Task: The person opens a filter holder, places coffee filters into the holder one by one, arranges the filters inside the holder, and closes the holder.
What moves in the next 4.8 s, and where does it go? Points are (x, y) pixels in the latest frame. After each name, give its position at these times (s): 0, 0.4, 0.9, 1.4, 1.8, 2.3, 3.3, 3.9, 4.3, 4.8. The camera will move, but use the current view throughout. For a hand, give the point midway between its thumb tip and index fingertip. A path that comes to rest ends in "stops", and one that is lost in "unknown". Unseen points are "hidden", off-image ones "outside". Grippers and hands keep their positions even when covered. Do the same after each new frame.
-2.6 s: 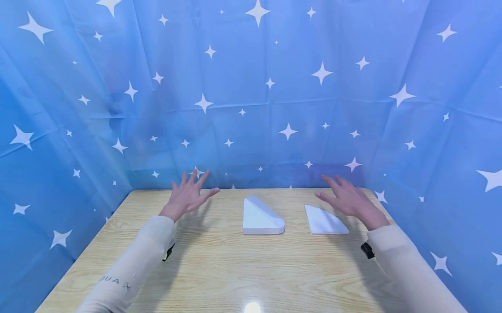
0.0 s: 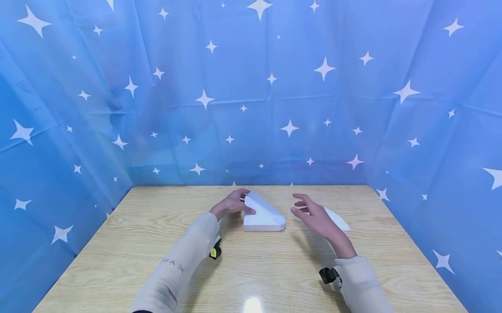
left hand: (259, 201) (259, 200) (259, 199) (260, 199) (258, 199) (258, 199) (259, 202) (257, 201) (260, 210) (261, 221)

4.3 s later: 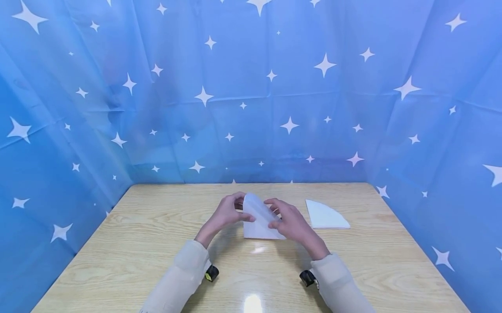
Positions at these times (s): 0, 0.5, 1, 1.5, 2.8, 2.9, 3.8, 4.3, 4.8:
left hand: (260, 208) (261, 219) (261, 221) (261, 222) (261, 225) stops
right hand: (272, 213) (272, 219) (266, 213) (257, 208) (253, 210) (251, 210) (256, 209) (258, 207) (260, 207)

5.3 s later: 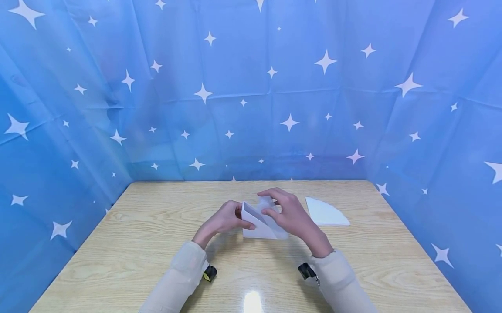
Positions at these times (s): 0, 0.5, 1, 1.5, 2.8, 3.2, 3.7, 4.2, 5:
right hand: (265, 204) (268, 201) (271, 201) (273, 201) (288, 200) (291, 200) (296, 200) (303, 203) (310, 206)

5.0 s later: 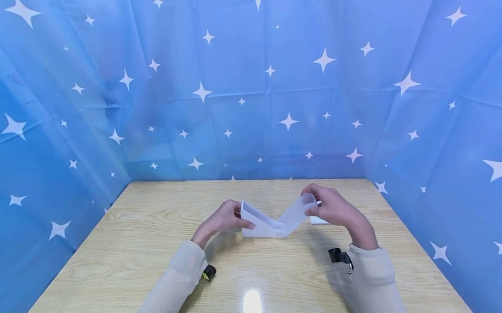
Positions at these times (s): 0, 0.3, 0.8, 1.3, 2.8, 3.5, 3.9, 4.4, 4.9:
white fan-shaped paper coffee filter: (318, 220) (318, 220) (318, 220) (318, 220) (318, 220) (325, 213) stops
right hand: (309, 205) (312, 207) (316, 210) (317, 211) (341, 207) (344, 212) (344, 212) (347, 211) (349, 210)

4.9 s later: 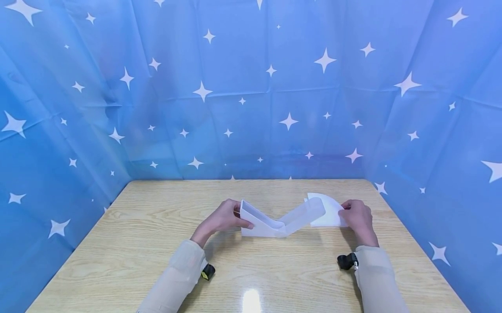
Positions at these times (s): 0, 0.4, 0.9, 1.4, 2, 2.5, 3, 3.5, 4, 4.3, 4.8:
white fan-shaped paper coffee filter: (326, 211) (328, 209) (332, 198) (331, 189) (322, 184) (314, 184) (309, 183) (306, 180) (297, 182) (289, 186) (275, 193)
right hand: (348, 211) (353, 209) (357, 200) (357, 191) (349, 184) (342, 183) (337, 182) (334, 180) (325, 181) (316, 184) (301, 191)

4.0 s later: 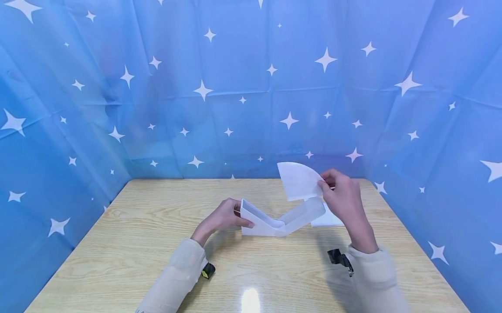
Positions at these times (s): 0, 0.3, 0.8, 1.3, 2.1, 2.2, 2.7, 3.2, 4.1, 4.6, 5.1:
white fan-shaped paper coffee filter: (298, 181) (290, 185) (276, 192) (267, 197) (261, 205) (261, 206) (261, 207) (261, 208) (260, 212) stops
right hand: (326, 181) (316, 184) (302, 190) (293, 195) (286, 202) (285, 203) (284, 207) (282, 209) (282, 213) (282, 216) (281, 218)

